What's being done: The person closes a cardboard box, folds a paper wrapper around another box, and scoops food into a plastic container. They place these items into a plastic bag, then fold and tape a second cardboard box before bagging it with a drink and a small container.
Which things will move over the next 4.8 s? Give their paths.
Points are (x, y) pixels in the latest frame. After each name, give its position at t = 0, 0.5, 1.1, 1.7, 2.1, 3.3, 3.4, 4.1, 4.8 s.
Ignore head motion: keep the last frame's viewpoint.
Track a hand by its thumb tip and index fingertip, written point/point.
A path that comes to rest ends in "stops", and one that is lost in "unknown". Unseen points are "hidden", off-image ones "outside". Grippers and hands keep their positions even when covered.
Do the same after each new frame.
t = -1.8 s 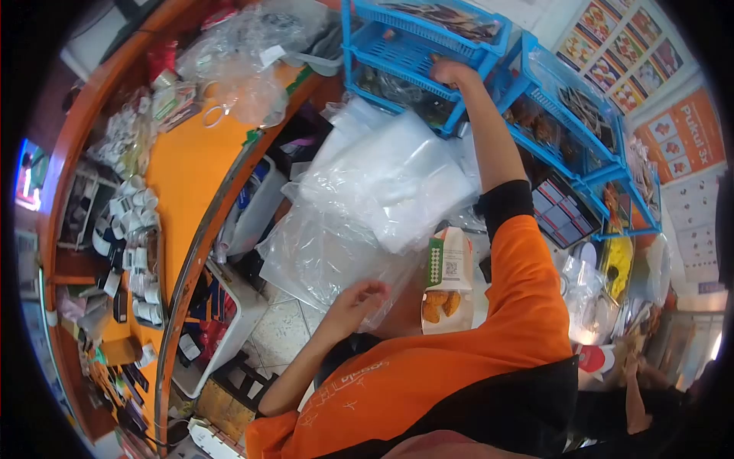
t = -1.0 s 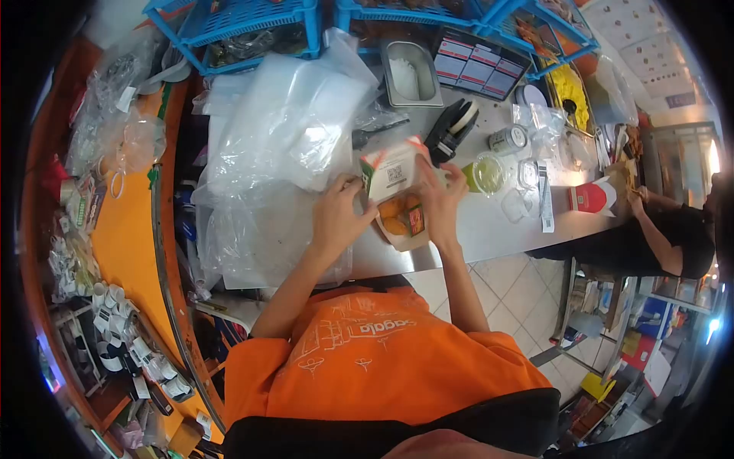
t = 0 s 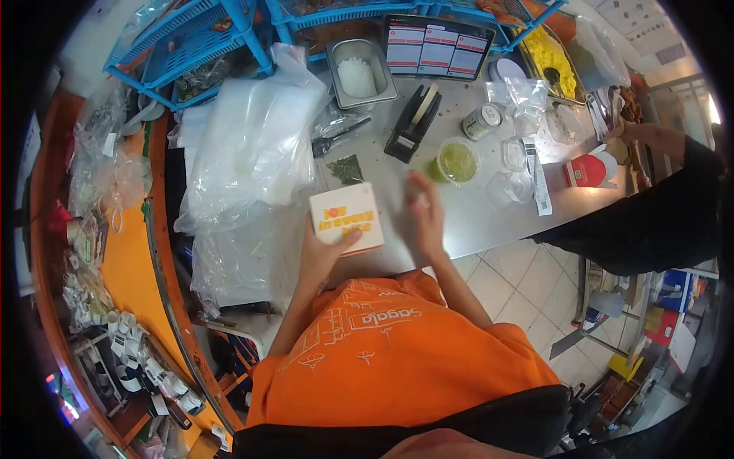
white printed cardboard food box: (346, 219) (328, 207) (384, 209) (380, 199) stops
red paper takeaway box: (588, 171) (588, 171) (588, 171) (588, 171) (588, 171) (558, 218) (508, 221) (483, 234) (481, 236)
left hand: (356, 230)/(332, 202) (303, 202)/(335, 209) (373, 198)/(396, 218) (524, 221)/(531, 203) (543, 187)/(545, 163) (537, 239)/(552, 184) (482, 247)/(485, 208) (472, 237)/(471, 208) (477, 229)/(466, 227)
right hand: (413, 197)/(416, 172) (401, 146)/(408, 151) (393, 218)/(414, 219) (543, 173)/(541, 179) (547, 182)/(547, 185) (572, 242)/(579, 243) (531, 235)/(539, 213) (494, 245)/(488, 224) (481, 236)/(483, 218)

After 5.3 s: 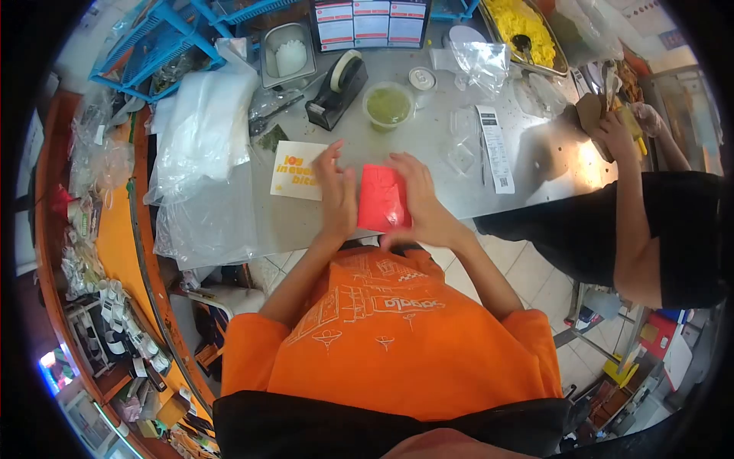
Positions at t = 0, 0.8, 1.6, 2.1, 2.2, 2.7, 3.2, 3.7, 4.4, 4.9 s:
red paper takeaway box: (383, 199) (319, 199) (353, 163) (353, 189) (349, 188) (338, 179) (355, 229) (358, 157) stops
small clear plastic container: (462, 158) (462, 158) (462, 158) (462, 158) (462, 158) (462, 158) (462, 158) (462, 158) (509, 99) (540, 28)
metal food scoop: (523, 46) (523, 46) (523, 46) (523, 46) (523, 46) (523, 46) (523, 46) (521, 39) (522, 43) (538, 24)
left hand: (355, 166)/(346, 139) (333, 220)/(286, 186) (342, 204)/(315, 138) (354, 210)/(317, 166) (351, 212)/(316, 163) (340, 205)/(308, 147) (348, 257)/(322, 221) (447, 212)/(435, 181) (524, 118)/(502, 73) (544, 42)/outside
right hand: (385, 213)/(392, 160) (332, 113)/(356, 88) (358, 190)/(363, 189) (354, 111)/(357, 113) (345, 111)/(348, 118) (345, 114)/(345, 121) (371, 189)/(367, 195) (535, 49)/(540, 51) (543, 49)/(538, 48) (572, 41)/(564, 31)

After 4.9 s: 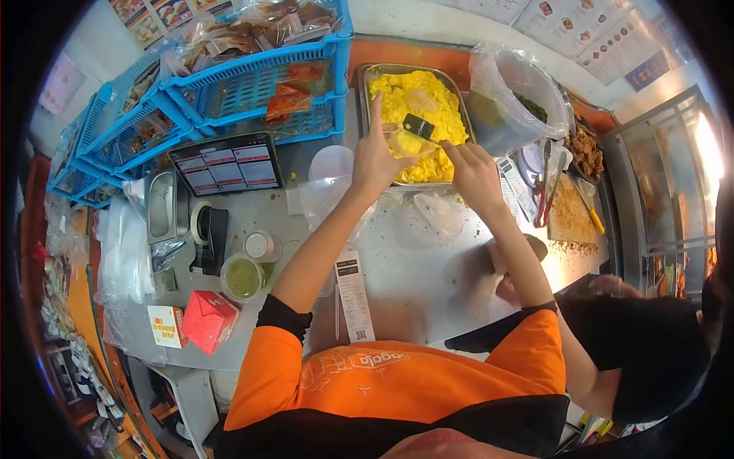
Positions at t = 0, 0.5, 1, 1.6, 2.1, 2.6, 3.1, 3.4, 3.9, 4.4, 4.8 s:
small clear plastic container: (407, 142) (358, 198) (289, 335) (292, 327) (288, 327) (282, 329) (285, 324) stops
clear plastic container lid: hidden hidden (327, 272) (313, 302) (285, 323) stops
metal food scoop: (420, 127) (414, 140) stops
clear plastic carrier bag: hidden hidden hidden hidden hidden hidden (127, 253) (85, 347) (140, 329) (194, 379) (169, 349)
left hand: (416, 160)/(379, 93) (360, 221)/(314, 161) (294, 343)/(244, 316) (270, 330)/(270, 320) (271, 327)/(268, 316) (131, 319)/(136, 317) (106, 256)/(104, 254) unknown
right hand: (457, 151)/(444, 137) (422, 145)/(425, 137) (312, 296)/(299, 263) (309, 315)/(293, 277) (289, 347)/(261, 320) (275, 344)/(257, 311) (160, 346)/(150, 324) (76, 350)/(62, 334) (151, 350)/(148, 330) (193, 392)/(195, 396) (184, 380)/(135, 341)

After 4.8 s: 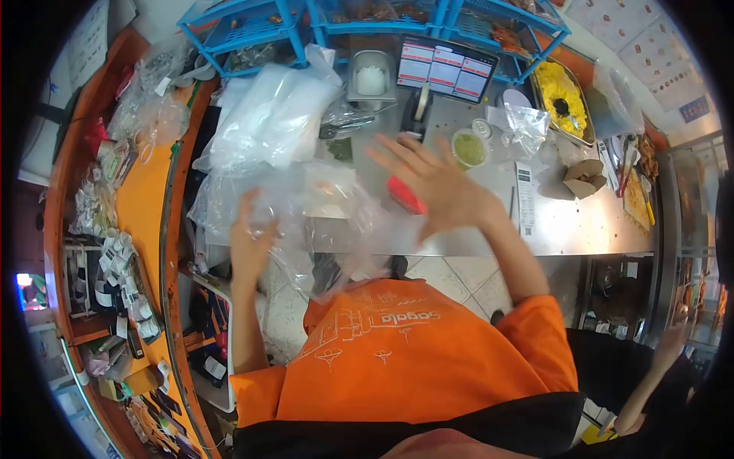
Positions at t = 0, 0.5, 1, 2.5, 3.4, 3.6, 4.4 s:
white printed cardboard food box: (329, 193) (332, 192) (336, 190) (252, 221) stops
red paper takeaway box: (405, 195) (248, 193) (286, 187) stops
brown kraft takeaway box: (585, 178) (585, 178) (585, 178) (585, 178) (585, 178) (585, 178) (442, 235)
small clear plastic container: (484, 205) (484, 205) (484, 205) (240, 217) (255, 222) stops
clear plastic carrier bag: (321, 224) (262, 213) (242, 202) stops
left hand: (286, 226)/(269, 191) (235, 212)/(210, 185) (187, 228)/(192, 190) (200, 238)/(177, 184) (185, 209)/(155, 168) (177, 193)/(141, 186) (470, 234)/(468, 201)
right hand: (409, 228)/(374, 157) (256, 220)/(246, 153) (301, 203)/(300, 154) (235, 231)/(222, 207) (515, 186)/(524, 182) (576, 194)/(598, 192) (486, 243)/(496, 230)

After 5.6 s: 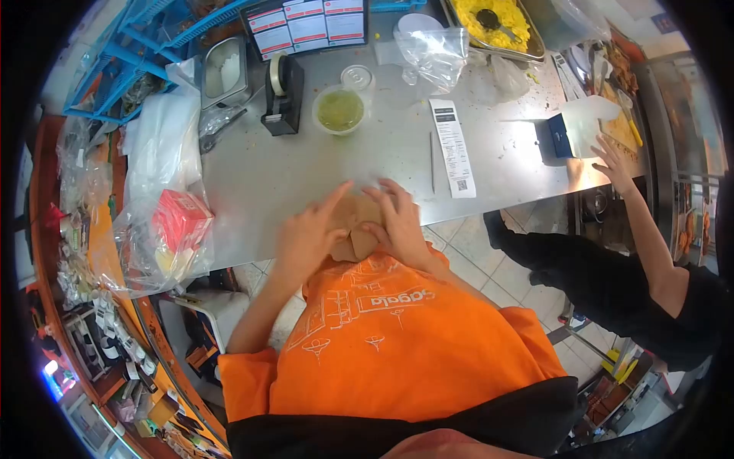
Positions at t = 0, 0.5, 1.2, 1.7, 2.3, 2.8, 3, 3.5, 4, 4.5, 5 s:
brown kraft takeaway box: (356, 227) (345, 232) (350, 233) (353, 231) (351, 234) (347, 236) (350, 233) (344, 228) (337, 228) (338, 232) (340, 234)
left hand: (329, 224)/(336, 190) (339, 221)/(334, 214) (342, 207)/(333, 207) (338, 209)/(333, 213) (338, 208)/(332, 207) (326, 213)/(325, 212) (331, 229)/(331, 226) (313, 209)/(309, 204) (311, 205)/(310, 206) stops
right hand: (365, 223)/(369, 187) (348, 230)/(356, 216) (345, 230)/(344, 214) (346, 231)/(342, 214) (347, 230)/(338, 213) (340, 227)/(330, 211) (336, 191)/(338, 173) (320, 229)/(324, 216) (313, 229)/(323, 219) (319, 228)/(324, 221) (322, 218)/(321, 206)

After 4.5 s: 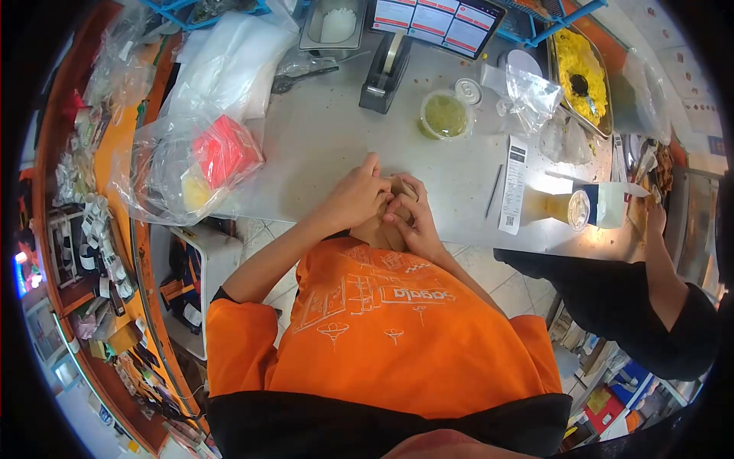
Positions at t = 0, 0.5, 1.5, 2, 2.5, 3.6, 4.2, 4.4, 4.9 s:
brown kraft takeaway box: (383, 220) (382, 222) (364, 223) (362, 226) (360, 222) stops
left hand: (387, 194)/(382, 194) (388, 193)/(381, 195) (358, 209)/(356, 205) (365, 205)/(360, 203) (363, 207)/(357, 206) (367, 193)/(363, 192) stops
right hand: (383, 215)/(390, 211) (388, 207)/(393, 195) (364, 222)/(374, 214) (363, 226)/(371, 220) (371, 210)/(378, 205) (363, 216)/(375, 211) stops

